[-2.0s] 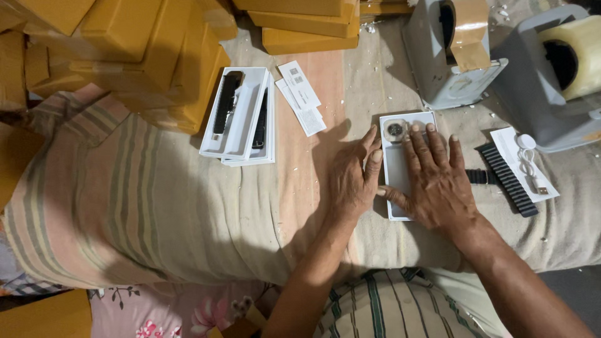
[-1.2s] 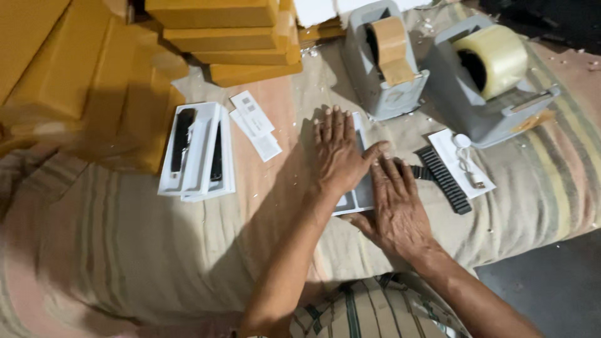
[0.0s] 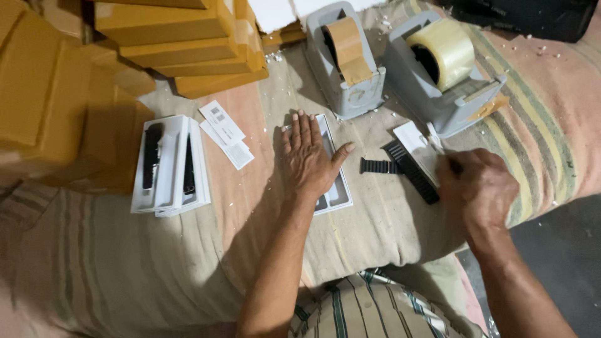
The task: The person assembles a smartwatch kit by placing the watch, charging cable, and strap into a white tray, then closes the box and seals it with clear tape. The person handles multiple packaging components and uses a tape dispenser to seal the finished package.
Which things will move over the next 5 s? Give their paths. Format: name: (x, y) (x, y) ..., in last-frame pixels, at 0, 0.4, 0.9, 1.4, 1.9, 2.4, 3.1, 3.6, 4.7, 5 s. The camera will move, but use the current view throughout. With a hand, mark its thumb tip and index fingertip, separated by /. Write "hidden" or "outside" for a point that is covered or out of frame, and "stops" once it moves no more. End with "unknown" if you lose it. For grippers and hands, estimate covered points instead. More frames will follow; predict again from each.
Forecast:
white charging cable: (437, 144) (397, 175) (358, 150) (356, 159) stops
long black ribbed strap: (411, 172) (411, 172) (411, 172) (416, 148) (417, 159) (398, 179) (384, 198) (349, 201) (411, 246) (418, 251)
short black strap with buckle: (380, 167) (380, 167) (380, 167) (380, 167) (380, 167) (380, 167) (380, 167) (378, 155) (434, 244) (428, 245)
left hand: (352, 144)/(309, 114) (348, 140)/(308, 110) (339, 129)/(306, 103) (354, 136)/(311, 104) (363, 149)/(308, 108) (361, 150)/(309, 109) (382, 186)/(374, 172) (346, 184)/(351, 185) (404, 226)/(406, 223) (413, 234)/(413, 225)
right hand: (442, 163)/(449, 155) (413, 187)/(416, 184) (372, 159)/(375, 152) (426, 159)/(434, 148) (417, 165)/(431, 152) (413, 175)/(404, 179) (407, 196)/(397, 192) (388, 159)/(390, 143) (438, 240)/(440, 229) (434, 236)/(433, 226)

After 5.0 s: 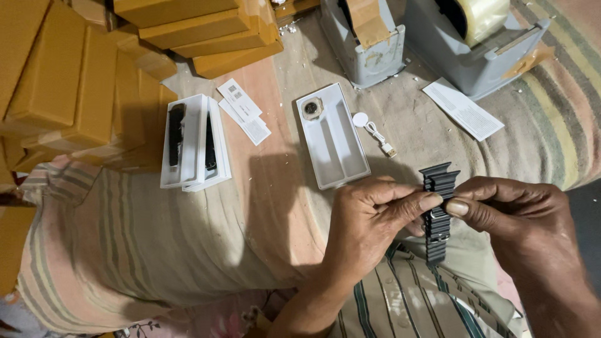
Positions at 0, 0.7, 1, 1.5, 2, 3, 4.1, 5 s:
long black ribbed strap: (436, 216) (422, 143) (411, 135) stops
short black strap with buckle: (441, 204) (421, 137) (408, 129) stops
strip of clear tape: hidden hidden hidden hidden hidden (518, 43) (521, 61) (527, 56)
left hand: (431, 200)/(432, 192) (403, 180)/(403, 164) (388, 181)/(388, 168) (424, 67)/(422, 99) outside/(461, 23) (482, 28)/(466, 33) (481, 77)/(488, 95) (482, 78)/(506, 74)
right hand: (457, 205)/(457, 195) (429, 136)/(436, 131) (406, 124)/(418, 116) outside/(565, 4) (505, 30)/(504, 28) (543, 50)/(567, 28) (545, 60)/(558, 39) (550, 56)/(570, 30)

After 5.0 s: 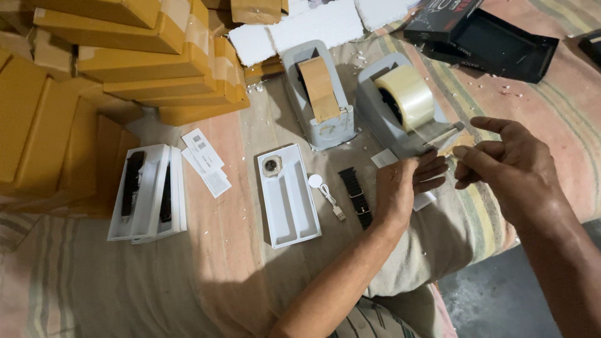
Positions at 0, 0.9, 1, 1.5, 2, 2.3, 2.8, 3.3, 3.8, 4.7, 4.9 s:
strip of clear tape: (448, 143) (453, 157) (453, 157) (454, 162) (457, 172) (439, 211) (296, 219) (280, 208) (282, 206) (279, 202) (277, 201)
left hand: (414, 156)/(435, 153) (450, 142)/(456, 155) (449, 145)/(455, 156) (451, 146)/(456, 156) (453, 157)/(448, 164) (435, 210)/(432, 203) (285, 242)/(251, 209) (291, 255)/(270, 237) (294, 252)/(277, 238) (293, 251)/(276, 238) (274, 246)/(262, 222)
right hand: (462, 149)/(479, 126) (456, 168)/(464, 147) (455, 169)/(463, 146) (460, 175)/(467, 150) (455, 187)/(467, 162) (450, 225)/(450, 191) (319, 231)/(313, 187) (285, 206)/(288, 172) (286, 207)/(294, 168) (283, 205)/(298, 164) (283, 207)/(298, 164)

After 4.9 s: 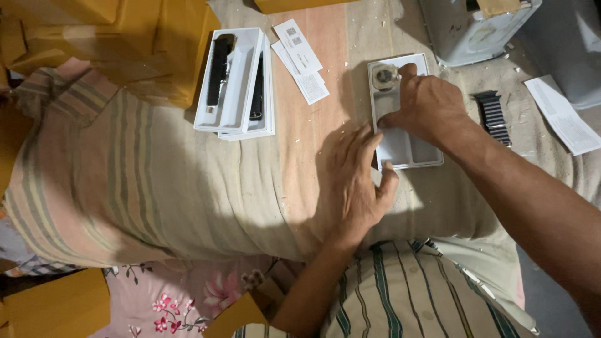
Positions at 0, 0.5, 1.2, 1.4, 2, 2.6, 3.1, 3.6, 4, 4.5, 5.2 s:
strip of clear tape: (388, 115) (388, 107) stops
left hand: (390, 161)/(378, 132) (396, 159)/(378, 141) (396, 147)/(378, 128) (393, 146)/(381, 137) (388, 145)/(374, 115) (403, 147)/(377, 129) (392, 142)/(386, 134) (386, 126)/(377, 131) (390, 122)/(380, 123) (402, 119)/(375, 122) (383, 110)/(369, 121)
right hand: (383, 127)/(413, 76) (380, 117)/(412, 72) (394, 93)/(411, 63) (395, 94)/(412, 64) (395, 91)/(410, 62) (399, 95)/(403, 82) (400, 113)/(400, 99) (418, 63)/(440, 48) (410, 139)/(400, 115) (408, 140)/(402, 122) (408, 144)/(396, 116)

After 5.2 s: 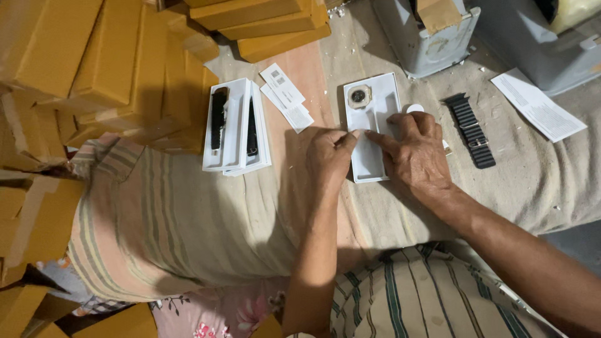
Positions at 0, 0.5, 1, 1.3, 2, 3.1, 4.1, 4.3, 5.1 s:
white charging cable: (424, 118) (424, 118) (424, 118) (424, 118) (424, 118) (399, 127) (353, 139) stops
strip of clear tape: (362, 124) (358, 127) (356, 130) (354, 132) (346, 129) (352, 132) (349, 135) (345, 136) (357, 132)
left hand: (359, 130)/(351, 142) (349, 133)/(349, 139) (349, 132)/(348, 139) (345, 134)/(346, 137) (336, 130)/(341, 129) (339, 134)/(342, 129) (341, 132)/(346, 133) (343, 135)/(345, 135) (357, 131)/(348, 148)
right hand: (389, 156)/(372, 134) (388, 150)/(380, 132) (386, 161)/(376, 136) (390, 150)/(379, 135) (390, 153)/(375, 135) (422, 151)/(433, 140) (371, 154)/(364, 139) (373, 157)/(366, 140) (370, 156)/(370, 136)

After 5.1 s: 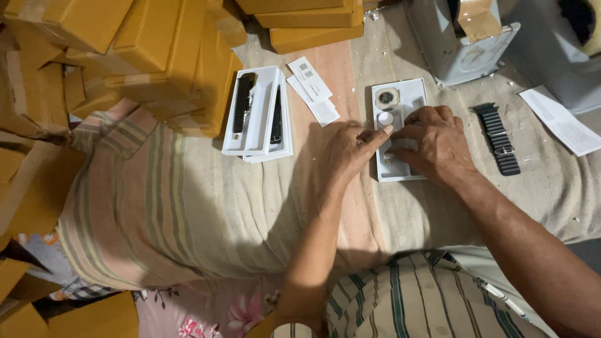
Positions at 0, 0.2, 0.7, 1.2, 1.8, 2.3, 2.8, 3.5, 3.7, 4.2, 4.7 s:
white plastic watch tray: (403, 130) (403, 130) (403, 130) (403, 130) (403, 130) (403, 130) (403, 130) (403, 130) (403, 130) (421, 122) (426, 119)
white charging cable: (387, 135) (386, 135) (388, 134) (389, 133) (390, 132) (391, 131) (390, 133) (390, 133) (390, 133) (404, 129) (406, 126)
strip of clear tape: (386, 131) (385, 129) (392, 137) (395, 136) (399, 137) (400, 136) (400, 135) (398, 137) hidden hidden hidden
left hand: (389, 129)/(373, 146) (379, 123)/(374, 143) (387, 145)/(385, 134) (390, 149)/(390, 130) (395, 149)/(393, 136) (401, 161)/(392, 133) (403, 157)/(397, 122) (419, 181)/(400, 149) (411, 168)/(387, 131) (398, 151)/(386, 128) (431, 154)/(405, 128)
right hand: (394, 157)/(395, 137) (394, 158)/(395, 139) (408, 158)/(403, 132) (408, 157)/(406, 126) (408, 157)/(409, 124) (410, 154)/(409, 119) (412, 151)/(410, 119) (411, 150)/(410, 120) (405, 158)/(403, 132) (394, 177)/(406, 121) (412, 176)/(404, 128)

